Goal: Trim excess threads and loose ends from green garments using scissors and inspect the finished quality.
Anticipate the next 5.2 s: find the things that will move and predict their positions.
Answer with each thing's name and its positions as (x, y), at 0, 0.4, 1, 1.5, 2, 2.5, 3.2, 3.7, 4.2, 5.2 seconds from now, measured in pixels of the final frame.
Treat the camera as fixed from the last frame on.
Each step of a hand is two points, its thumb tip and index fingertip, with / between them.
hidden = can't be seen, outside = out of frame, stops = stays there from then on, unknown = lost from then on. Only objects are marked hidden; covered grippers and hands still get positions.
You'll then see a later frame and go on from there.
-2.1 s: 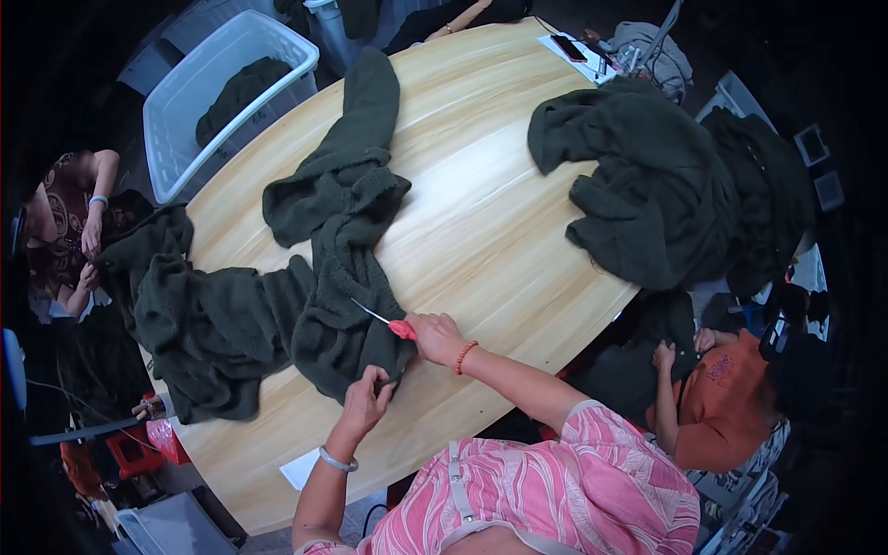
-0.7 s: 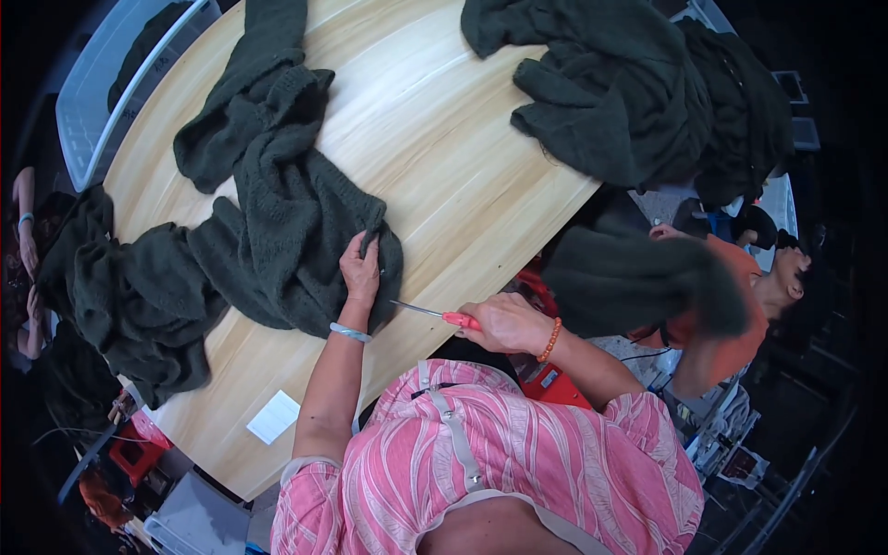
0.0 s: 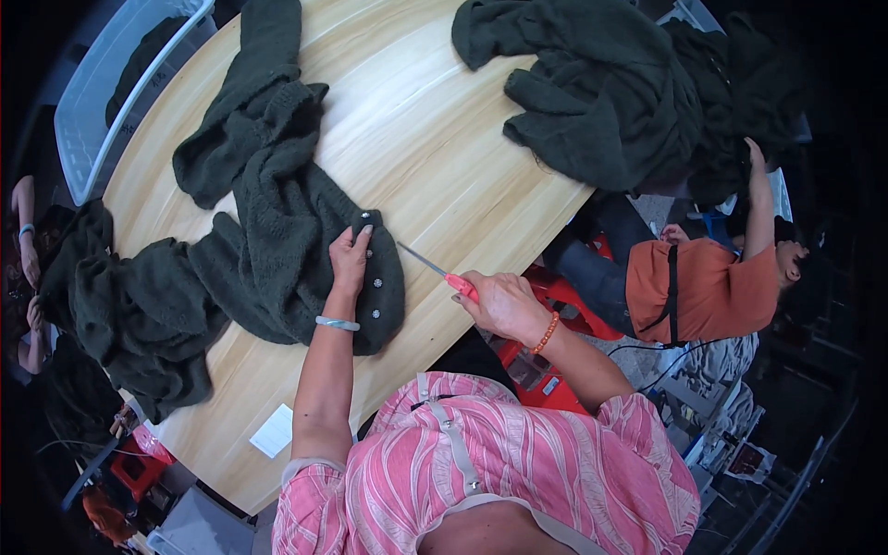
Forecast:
red-handled tool with metal shaft: (448, 277) (442, 269) (457, 274) (469, 242) (453, 238) (442, 253) (438, 254) (411, 283) (395, 287) (369, 264)
dark green buttoned cardigan: (282, 201) (281, 210) (284, 207) (315, 248) (292, 252) (286, 233) (287, 239) (299, 240) (298, 246) (294, 236)
left hand: (369, 228)/(373, 226) (364, 234)/(367, 224) (359, 375)/(367, 366) (247, 243)/(202, 227) (120, 249)/(116, 248) (302, 242)/(286, 228) (312, 234)/(298, 227) (340, 262)/(332, 276) (342, 270)/(337, 277) (301, 250)/(301, 249)
right hand: (460, 299)/(468, 283) (453, 295)/(464, 281) (467, 291)/(467, 274) (477, 258)/(478, 241) (463, 258)/(462, 239) (453, 270)/(452, 252) (448, 270)/(445, 252) (431, 299)/(435, 284) (414, 301)/(415, 284) (386, 282)/(397, 268)

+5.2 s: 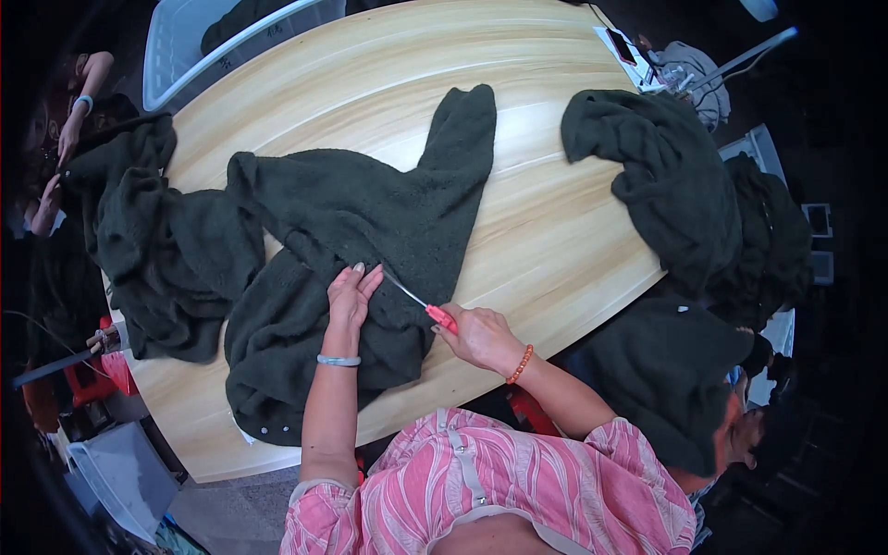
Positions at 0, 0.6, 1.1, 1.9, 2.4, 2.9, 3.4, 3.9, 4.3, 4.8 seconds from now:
red-handled tool with metal shaft: (430, 309) (417, 297) (401, 290) (462, 344) (393, 360) (419, 356) (551, 364) (443, 505) (377, 514) (476, 508)
dark green buttoned cardigan: (358, 250) (361, 248) (361, 246) (339, 281) stops
left hand: (359, 266)/(359, 265) (341, 243)/(347, 244) (342, 242)/(348, 244) (401, 312)/(367, 279) (367, 379)/(346, 337) (479, 400)/(484, 396) (395, 402)/(391, 379) (352, 384)/(355, 355) (349, 382)/(350, 348) (342, 377)/(344, 346)
right hand: (440, 331)/(453, 322) (430, 317)/(442, 307) (411, 309)/(424, 299) (464, 375)/(473, 356) (405, 382)/(407, 366) (422, 388)/(417, 359) (535, 382)/(542, 361) (435, 501)/(428, 507) (369, 514)/(371, 512) (466, 504)/(458, 509)

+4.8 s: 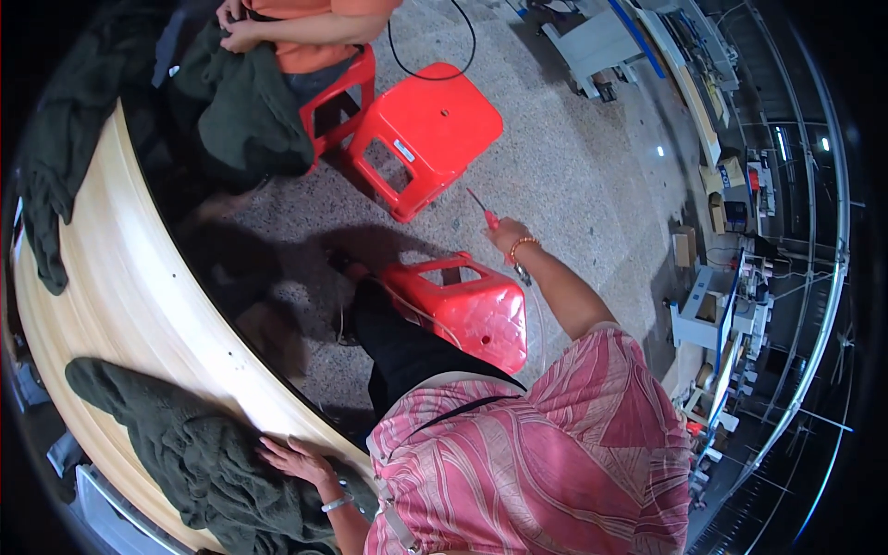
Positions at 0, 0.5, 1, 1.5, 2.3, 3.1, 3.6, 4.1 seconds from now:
red-handled tool with metal shaft: (488, 215) (470, 134) (476, 138) (351, 184) hidden hidden hidden hidden
dark green buttoned cardigan: (208, 465) (208, 465) (208, 465) (208, 465) (223, 472) (130, 551) (175, 473) (173, 494)
dark green buttoned cardigan: outside outside outside outside outside outside outside (263, 520)
left hand: (289, 440)/(260, 441) (290, 448)/(267, 452) (306, 427)/(280, 436) (323, 399)/(292, 417) (370, 445)/(351, 454) unknown
right hand: (478, 233)/(493, 238) (465, 145)/(477, 144) (467, 158)/(470, 133) (351, 181)/(348, 174) (205, 398)/(191, 396) unknown

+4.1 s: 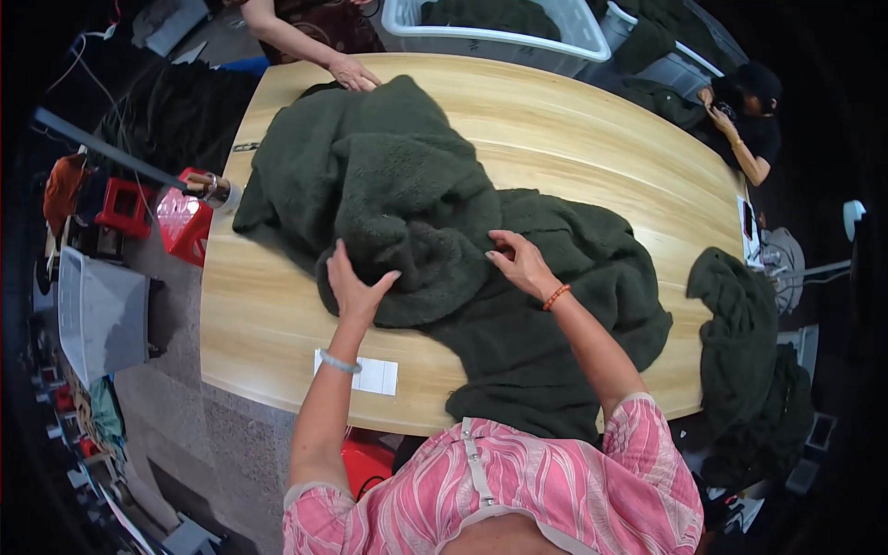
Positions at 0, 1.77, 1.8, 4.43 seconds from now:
dark green buttoned cardigan: (388, 194) (367, 217) (366, 218) (142, 339)
left hand: (390, 275)/(338, 244) (307, 327)/(329, 310) (308, 328)/(329, 311) (98, 266)/(94, 239)
right hand: (492, 255)/(494, 235) (359, 332)/(369, 323) (358, 330)/(369, 323) (554, 321)/(548, 320)

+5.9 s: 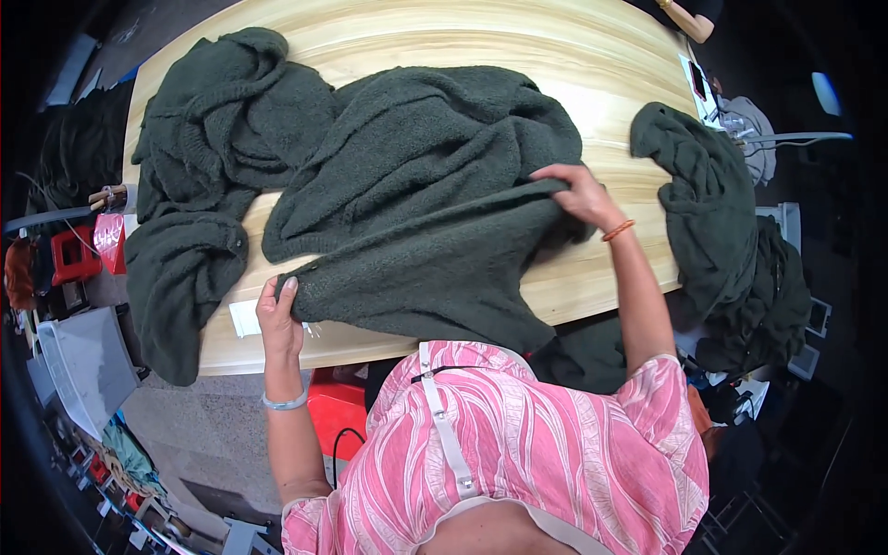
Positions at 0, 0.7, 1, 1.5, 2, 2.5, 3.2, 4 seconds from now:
dark green buttoned cardigan: (430, 201) (453, 187) (443, 188) (432, 183) (446, 179) (430, 185) (449, 183) (464, 189)
left hand: (290, 280)/(288, 271) (368, 267)/(366, 250) (352, 277)/(352, 270) (342, 270)/(342, 272) (342, 277)/(339, 277) (337, 276)/(334, 273) (354, 273)/(354, 259) (326, 265)/(319, 254)
right hand: (558, 196)/(535, 178) (384, 256)/(366, 234) (366, 262)/(362, 263) (351, 270)/(353, 270) (349, 272)/(353, 262) (358, 272)/(353, 264) (386, 283)/(383, 271) (408, 302)/(401, 292)

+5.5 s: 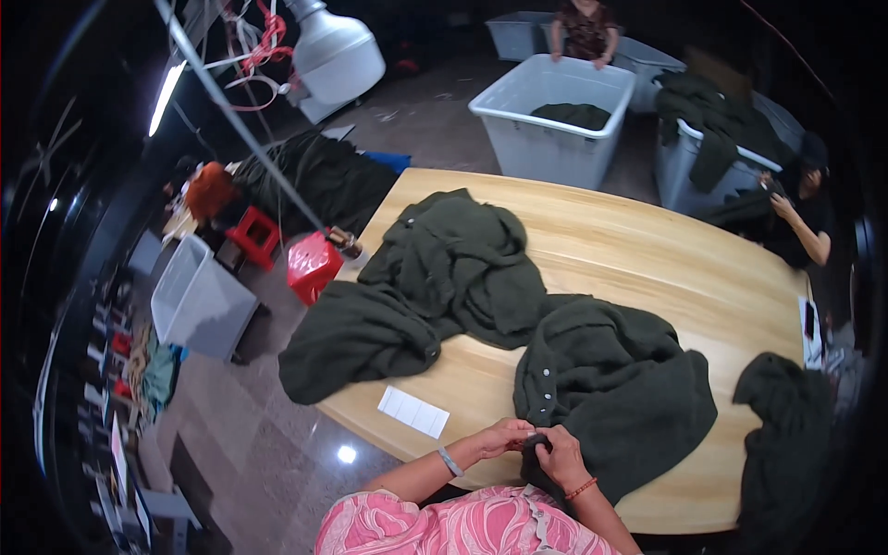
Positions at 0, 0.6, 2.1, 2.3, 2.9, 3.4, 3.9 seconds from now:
left hand: (531, 431)/(535, 434) (529, 436)/(534, 428) (519, 435)/(522, 433) (517, 437)/(521, 435) (508, 432)/(511, 428) (502, 436)/(505, 432) (515, 438)/(518, 435)
right hand: (540, 445)/(538, 432) (538, 436)/(539, 426) (537, 443)/(534, 436) (536, 444)/(533, 440) (522, 444)/(525, 439) (520, 446)/(517, 445) (529, 448)/(529, 445)

